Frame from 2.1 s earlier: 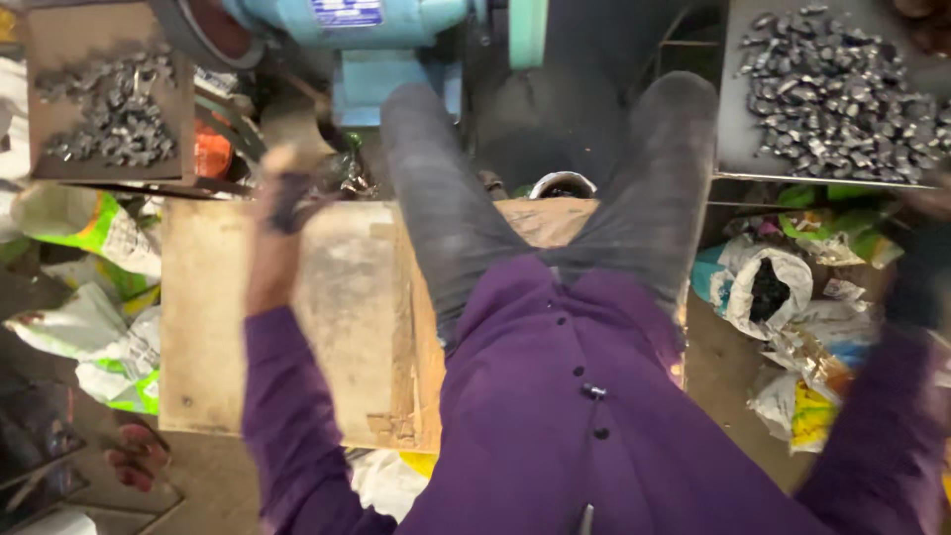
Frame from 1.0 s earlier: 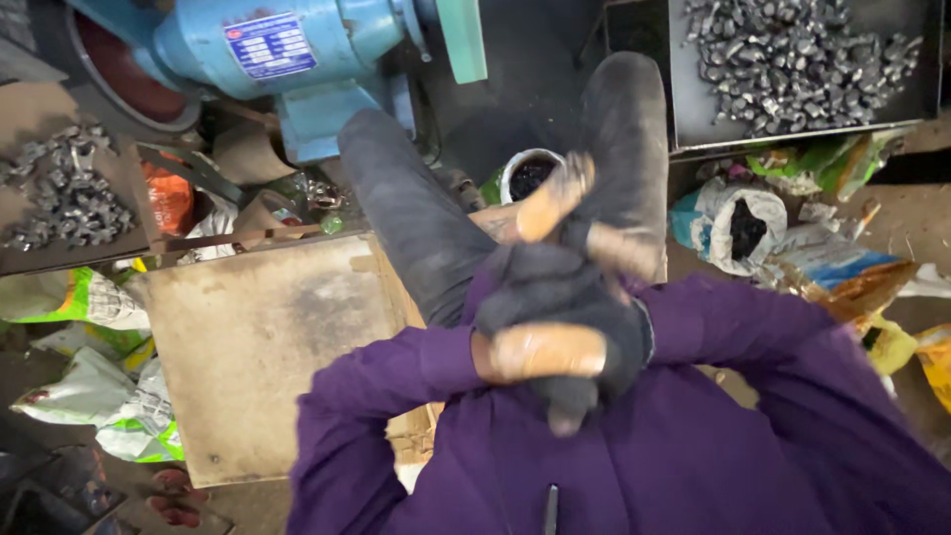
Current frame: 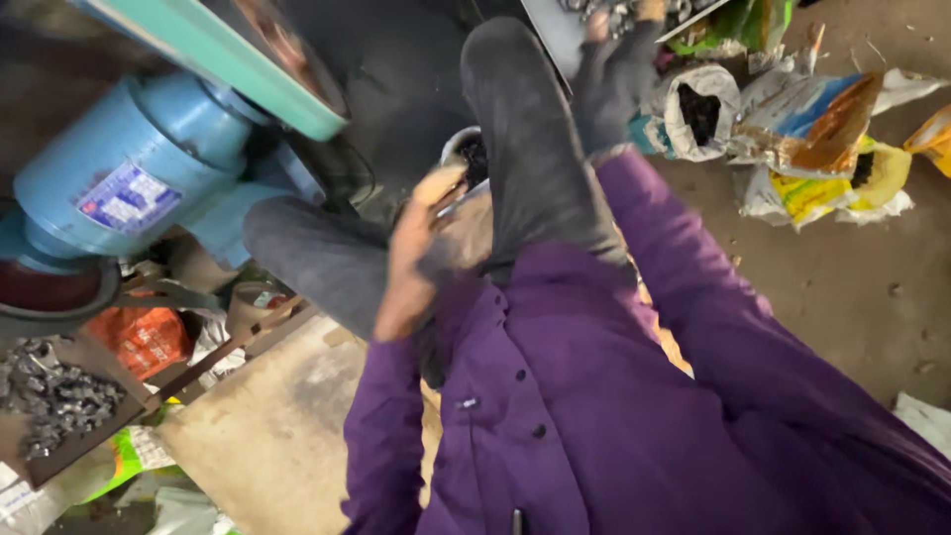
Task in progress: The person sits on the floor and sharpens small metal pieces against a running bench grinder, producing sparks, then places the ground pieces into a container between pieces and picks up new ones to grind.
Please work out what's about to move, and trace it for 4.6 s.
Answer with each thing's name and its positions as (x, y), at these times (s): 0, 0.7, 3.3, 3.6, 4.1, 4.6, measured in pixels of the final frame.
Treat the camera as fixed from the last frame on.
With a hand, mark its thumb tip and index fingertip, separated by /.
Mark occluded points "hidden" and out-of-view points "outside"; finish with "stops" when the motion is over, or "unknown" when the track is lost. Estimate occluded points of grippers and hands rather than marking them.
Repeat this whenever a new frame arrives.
small metal piece: hidden hidden hidden hidden (389, 175) (368, 127)
left hand: (439, 229)/(444, 181) (254, 346)/(283, 278) (354, 264)/(315, 243) (399, 168)/(359, 142) (371, 155)/(375, 139) (365, 137)/(371, 118)
right hand: (595, 13)/outside outside outside (407, 150)/(390, 147) (389, 167)/(390, 183) (370, 122)/(365, 134)

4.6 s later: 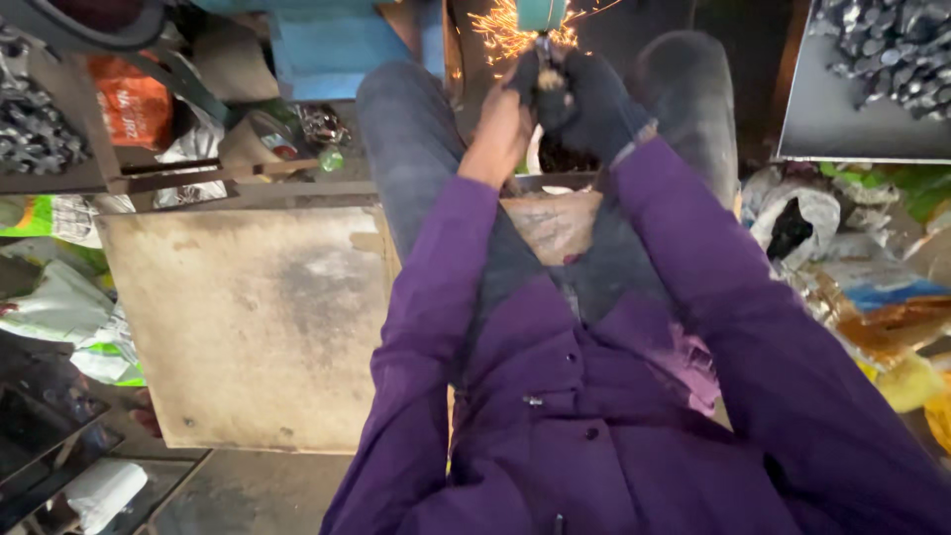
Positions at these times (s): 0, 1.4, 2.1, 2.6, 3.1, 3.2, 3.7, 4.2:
small metal piece: (544, 46) (544, 69) (551, 46) hidden hidden hidden hidden hidden
small metal piece: hidden hidden hidden hidden (644, 27) (542, 80) (523, 99) (542, 45)
left hand: (532, 54)/(551, 39) (536, 63)/(544, 32) (540, 62)/(546, 33) (606, 194)/(630, 138) (563, 98)/(576, 63) (535, 72)/(542, 54) (512, 72)/(514, 62) (529, 56)/(547, 48)
right hand: (552, 42)/(539, 52) (565, 55)/(571, 43) (555, 66)/(558, 67) unknown

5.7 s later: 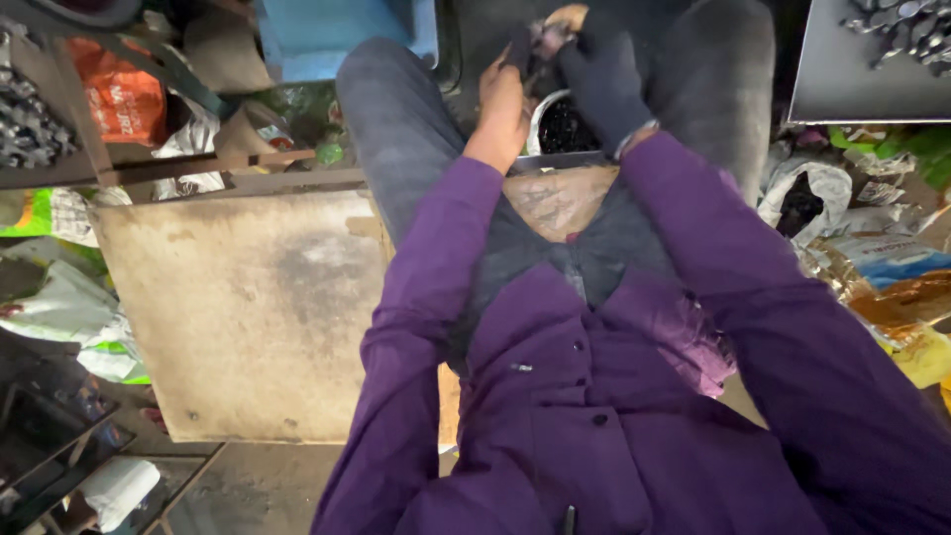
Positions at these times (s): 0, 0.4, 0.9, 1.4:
small metal piece: (538, 39) (550, 24) (560, 45) hidden
left hand: (530, 34)/(539, 11) (540, 67)/(544, 5) (544, 80)/(556, 30) (586, 93)/(594, 41)
right hand: (553, 23)/(558, 17) (566, 39)/(561, 35) (627, 25)/(628, 16) outside

